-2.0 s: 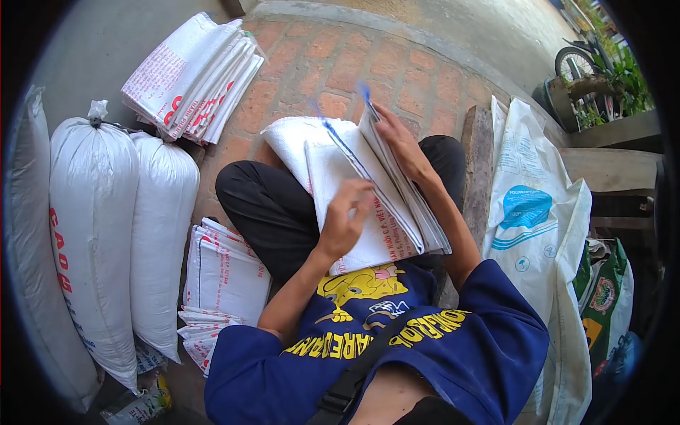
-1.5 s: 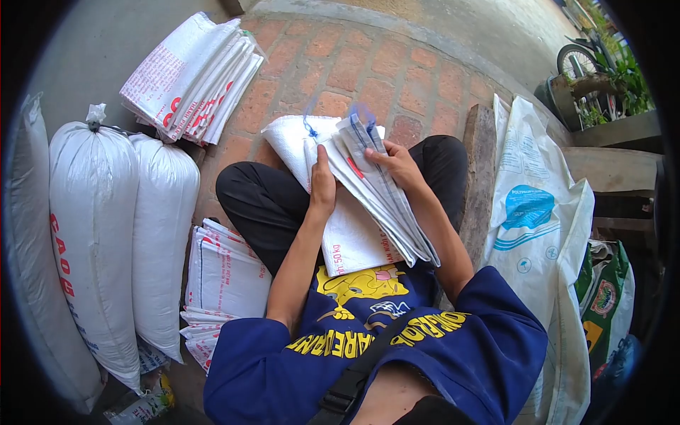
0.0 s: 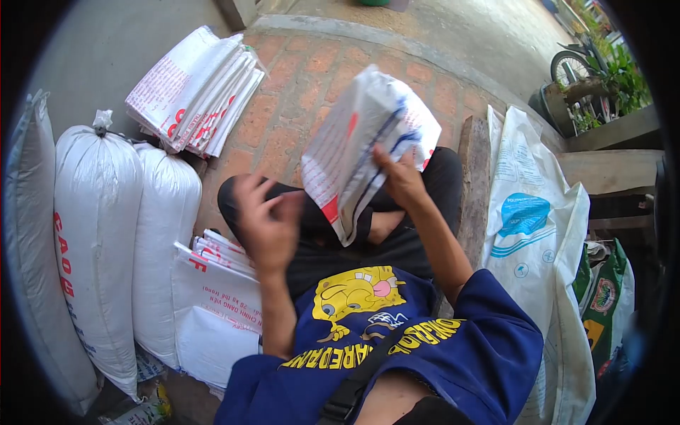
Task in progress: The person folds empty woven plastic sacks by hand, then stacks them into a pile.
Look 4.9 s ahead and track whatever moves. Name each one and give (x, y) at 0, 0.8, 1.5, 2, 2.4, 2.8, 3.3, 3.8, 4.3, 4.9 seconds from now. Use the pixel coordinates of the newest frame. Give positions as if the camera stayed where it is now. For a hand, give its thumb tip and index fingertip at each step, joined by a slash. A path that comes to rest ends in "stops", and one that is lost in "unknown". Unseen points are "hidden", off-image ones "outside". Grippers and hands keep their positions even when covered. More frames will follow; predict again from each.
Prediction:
white woven sack with red 550SF print: (363, 147) outside (357, 128) (380, 56) outside (373, 113) (373, 115) (373, 126) (421, 134) (423, 133)

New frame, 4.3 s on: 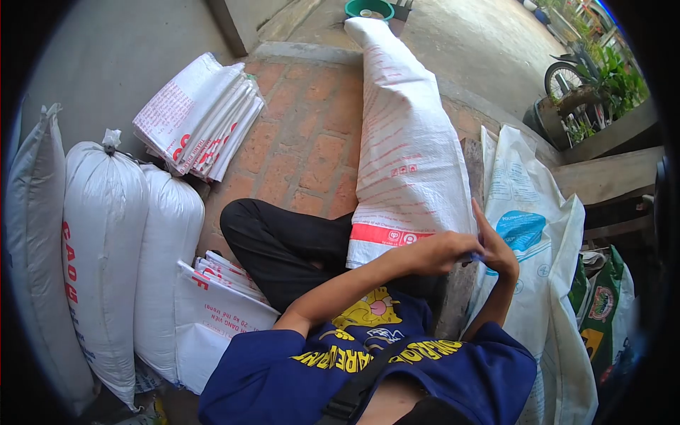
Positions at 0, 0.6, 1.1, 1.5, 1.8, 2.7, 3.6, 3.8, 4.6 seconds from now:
white woven sack with red 550SF print: (409, 159) (412, 158) (407, 140) (345, 174) (343, 182) (364, 162) (321, 240) (308, 232) (295, 244)
left hand: (462, 260)/(482, 250) (397, 271)/(408, 237) (364, 243)/(361, 222) (276, 263)/(266, 255) (275, 266)/(266, 261) (264, 202)/(254, 195) (201, 317)/(185, 305) (175, 314)/(165, 308) (138, 290)/(138, 288)
right hand: (464, 252)/(476, 197) (454, 250)/(457, 200) (435, 242)/(402, 198) (420, 101)/(414, 106) (384, 109)/(378, 114) (330, 263)/(327, 205) (380, 266)/(365, 213) (360, 271)/(344, 221) (370, 243)/(391, 217)

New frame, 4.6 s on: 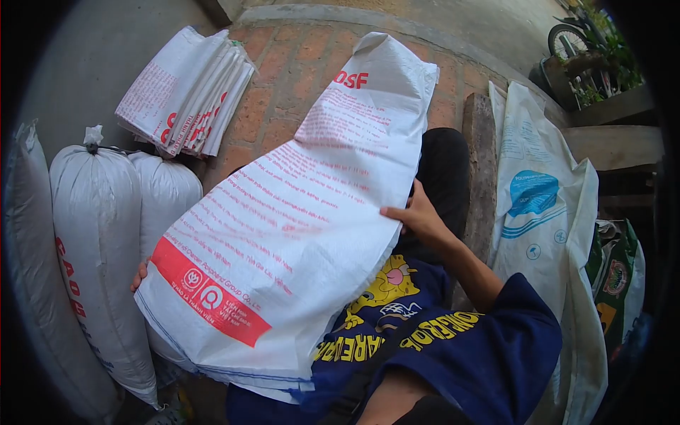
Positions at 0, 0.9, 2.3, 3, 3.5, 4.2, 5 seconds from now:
white woven sack with red 550SF print: (303, 218) (349, 175) (371, 218) (372, 229) (372, 195) (380, 136) (402, 109)
left hand: (141, 292)/(140, 290) (241, 188)/(243, 178) (310, 251)/(304, 226) (297, 255)/(277, 228) (328, 249)/(307, 225) (293, 134)/(283, 132) (291, 89)/(293, 92)
right hand: (385, 208)/(404, 178) (395, 228)/(394, 211) (481, 268)/(478, 254) (451, 185)/(440, 169) (445, 232)/(455, 206) (459, 171)/(462, 155) (502, 158)/(507, 148)

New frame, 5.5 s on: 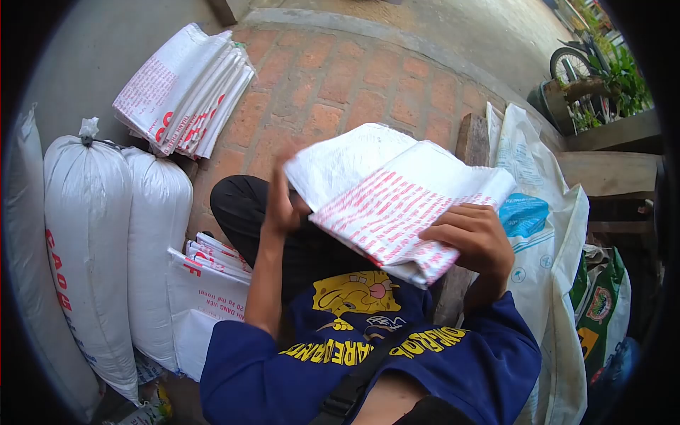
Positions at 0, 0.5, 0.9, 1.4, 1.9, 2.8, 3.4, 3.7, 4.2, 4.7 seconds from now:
white woven sack with red 550SF print: (393, 202) (398, 208) (395, 212) (398, 207) (375, 184) (178, 68) (151, 89) (159, 80) (146, 108) (146, 108)
folded white woven sack with red lettering: (207, 308) (207, 308) (207, 308) (207, 308) (207, 308) (207, 308) (207, 308) (207, 308) (207, 308) (209, 329)
left hand: (312, 199)/(293, 144) (344, 240)/(347, 224) (334, 242)/(332, 224) (349, 220)/(327, 215) (316, 194)/(323, 179) (169, 64)/(149, 62) (148, 96)/(130, 102) (133, 86)/(124, 94) (299, 219)/(287, 200) (218, 263)/(190, 277)
right hand: (439, 249)/(430, 231) (471, 225)/(534, 152) (460, 228)/(462, 205) (452, 228)/(465, 212) (453, 192)/(449, 170) (413, 136)/(417, 123) (411, 136)/(415, 126) (412, 138)/(416, 128) (411, 151)/(425, 151) (424, 140)/(419, 144)

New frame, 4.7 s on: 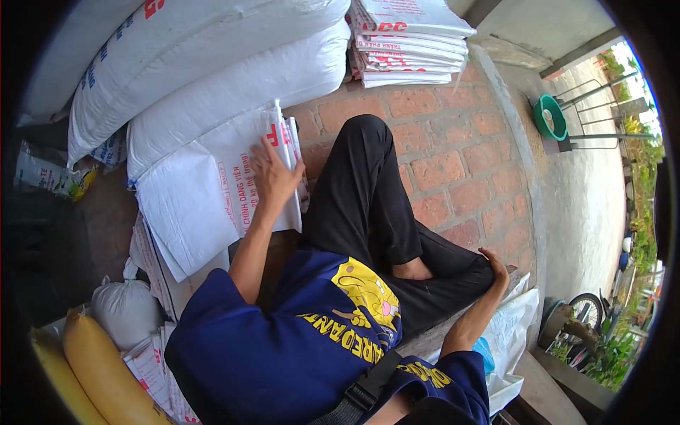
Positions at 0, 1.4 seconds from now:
folded white woven sack with red lettering: (218, 191) (407, 199)
left hand: (293, 158)/(259, 138) (450, 193)/(430, 149)
right hand: (485, 252)/(478, 249) (384, 268)/(373, 242)

